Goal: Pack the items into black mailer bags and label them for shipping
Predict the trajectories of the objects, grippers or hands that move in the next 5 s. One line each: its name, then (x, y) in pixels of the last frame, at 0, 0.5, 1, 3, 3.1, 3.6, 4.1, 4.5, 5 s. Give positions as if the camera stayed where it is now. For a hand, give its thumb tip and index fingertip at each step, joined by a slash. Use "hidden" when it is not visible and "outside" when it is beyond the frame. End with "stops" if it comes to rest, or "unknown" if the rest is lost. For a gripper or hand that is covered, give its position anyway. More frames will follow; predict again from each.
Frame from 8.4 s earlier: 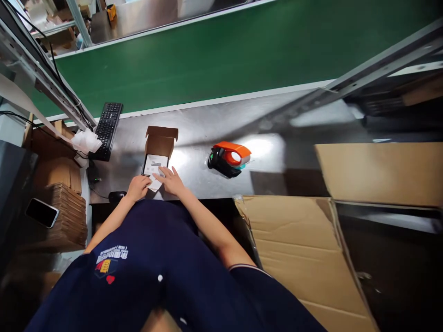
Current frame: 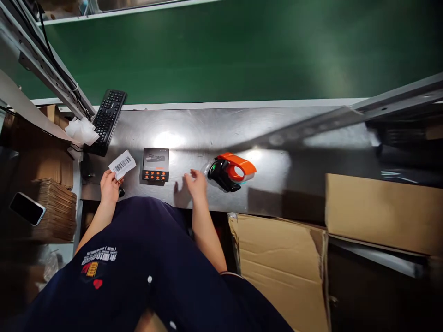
white barcode card: (122, 165) (120, 166) (144, 166) (147, 162) (146, 161) (145, 158) (144, 160) (144, 158) (144, 156)
left hand: (115, 171)/(112, 171) (114, 173)/(109, 174) (136, 167)/(135, 167) (139, 160)/(138, 162) (139, 160)/(137, 161) (138, 158)/(137, 159) (138, 159)/(135, 162) (137, 158)/(136, 159) (136, 156)/(135, 157)
right hand: (186, 175)/(190, 170) (214, 182)/(224, 171) (166, 173)/(167, 171) (168, 171)/(168, 160) (169, 172)/(166, 162) (169, 170)/(164, 161) (166, 172)/(164, 162) stops

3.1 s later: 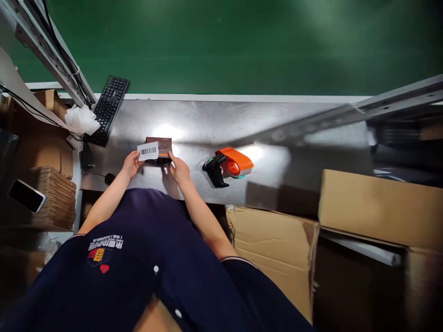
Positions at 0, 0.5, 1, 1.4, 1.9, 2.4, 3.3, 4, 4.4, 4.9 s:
white barcode card: (148, 151) (148, 148) (147, 151) (147, 148) (147, 147) (147, 144) (155, 161) (160, 169) (156, 165) (144, 152)
left hand: (141, 150)/(139, 152) (141, 148)/(139, 149) (140, 149)/(138, 152) (140, 148)/(138, 149) (139, 146)/(138, 147) (140, 144)/(137, 147) (149, 156)/(144, 159) (154, 165)/(148, 165) (150, 160)/(143, 161) (133, 142)/(127, 145)
right hand: (171, 164)/(168, 153) (171, 162)/(166, 152) (168, 163)/(166, 154) (168, 162)/(166, 153) (167, 161)/(166, 153) (165, 160)/(167, 151) (166, 163)/(167, 166) unknown

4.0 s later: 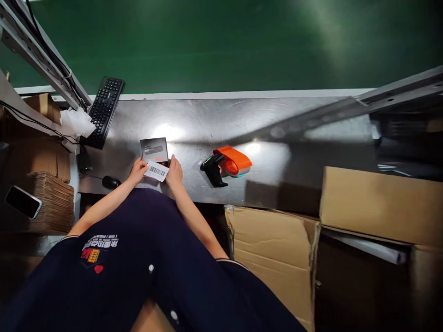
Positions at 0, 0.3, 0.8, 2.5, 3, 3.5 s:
small dark product box with orange markings: (154, 152) (152, 151) (156, 159) (155, 172) stops
white barcode card: (156, 171) (152, 167) (137, 156) (136, 157) (125, 152) (125, 140)
black handheld barcode scanner: (213, 171) (213, 171) (213, 171) hidden hidden (149, 172)
left hand: (150, 167)/(144, 167) (146, 162)/(139, 164) (126, 147)/(120, 150) (132, 157)/(129, 159) (120, 153)/(115, 154) (121, 145)/(117, 145)

